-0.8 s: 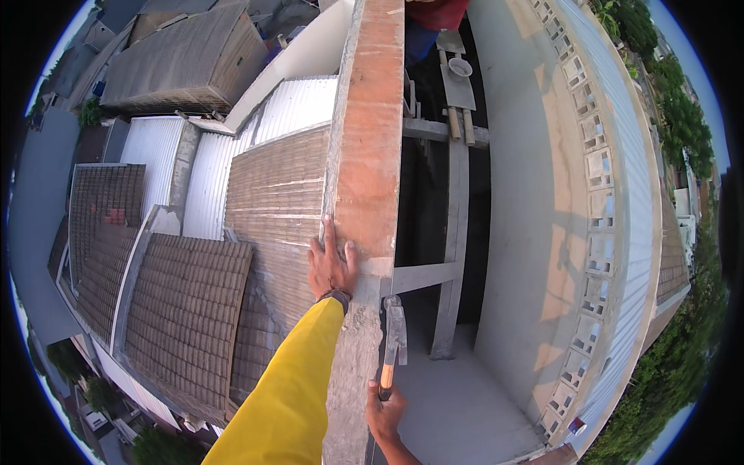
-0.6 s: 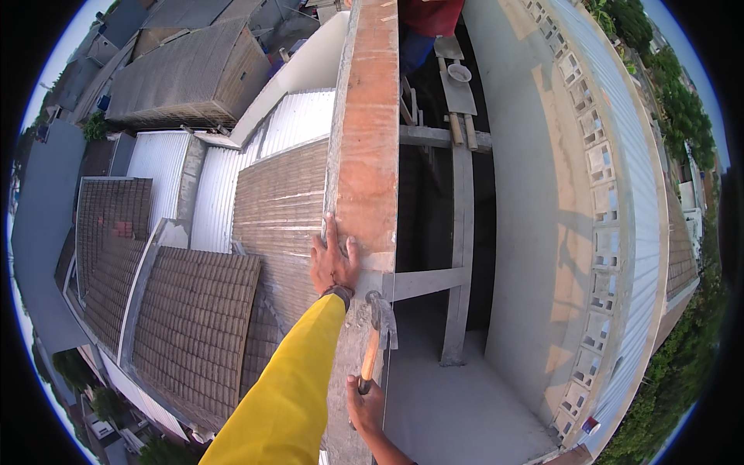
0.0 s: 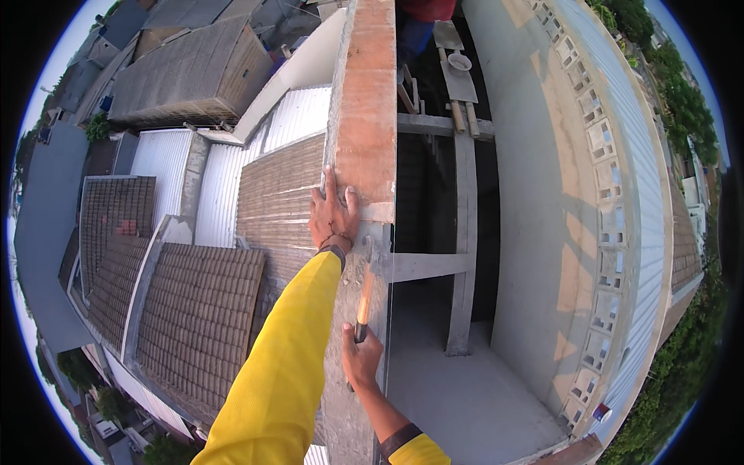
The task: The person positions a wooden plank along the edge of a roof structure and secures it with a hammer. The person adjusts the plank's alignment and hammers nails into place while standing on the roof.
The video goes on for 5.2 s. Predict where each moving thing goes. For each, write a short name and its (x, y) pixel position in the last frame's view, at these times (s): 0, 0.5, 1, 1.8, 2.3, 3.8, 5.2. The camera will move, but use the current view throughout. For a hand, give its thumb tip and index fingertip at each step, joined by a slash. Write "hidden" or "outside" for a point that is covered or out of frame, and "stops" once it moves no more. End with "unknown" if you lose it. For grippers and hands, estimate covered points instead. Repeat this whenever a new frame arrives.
claw hammer with wooden handle and black grip: (364, 312) (361, 285) (361, 289) (362, 291) (349, 355) (345, 377) (345, 376)
left hand: (350, 191)/(327, 169) (352, 185)/(329, 163) (348, 177)/(326, 157) (356, 206)/(338, 178) (354, 205)/(335, 178) (365, 186)/(340, 159) (359, 398)/(332, 382)
right hand: (344, 324)/(349, 340) (344, 317)/(347, 330) (346, 312)/(346, 324) (346, 310)/(351, 318) (341, 395)/(357, 387) (334, 321)/(333, 298) (334, 327)/(341, 301)

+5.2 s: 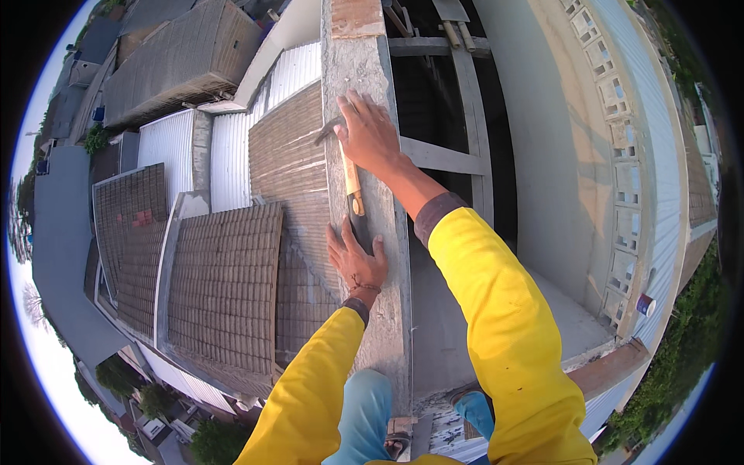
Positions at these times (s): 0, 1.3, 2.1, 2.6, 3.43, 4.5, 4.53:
long brown wooden plank: (599, 373) (599, 373) (538, 411) (534, 413) (583, 399) stops
left hand: (376, 240)/(342, 216) (345, 202)/(295, 189) (337, 184)/(287, 177) (338, 180)/(287, 171) (353, 205)/(309, 191) (374, 234)/(334, 215) (376, 233)/(335, 213)
right hand: (335, 127)/(339, 99) (539, 422)/(549, 425) (480, 425)/(482, 429) (481, 423)/(481, 427) (551, 429)/(552, 424) (341, 212)/(355, 193) (341, 211)/(355, 192)

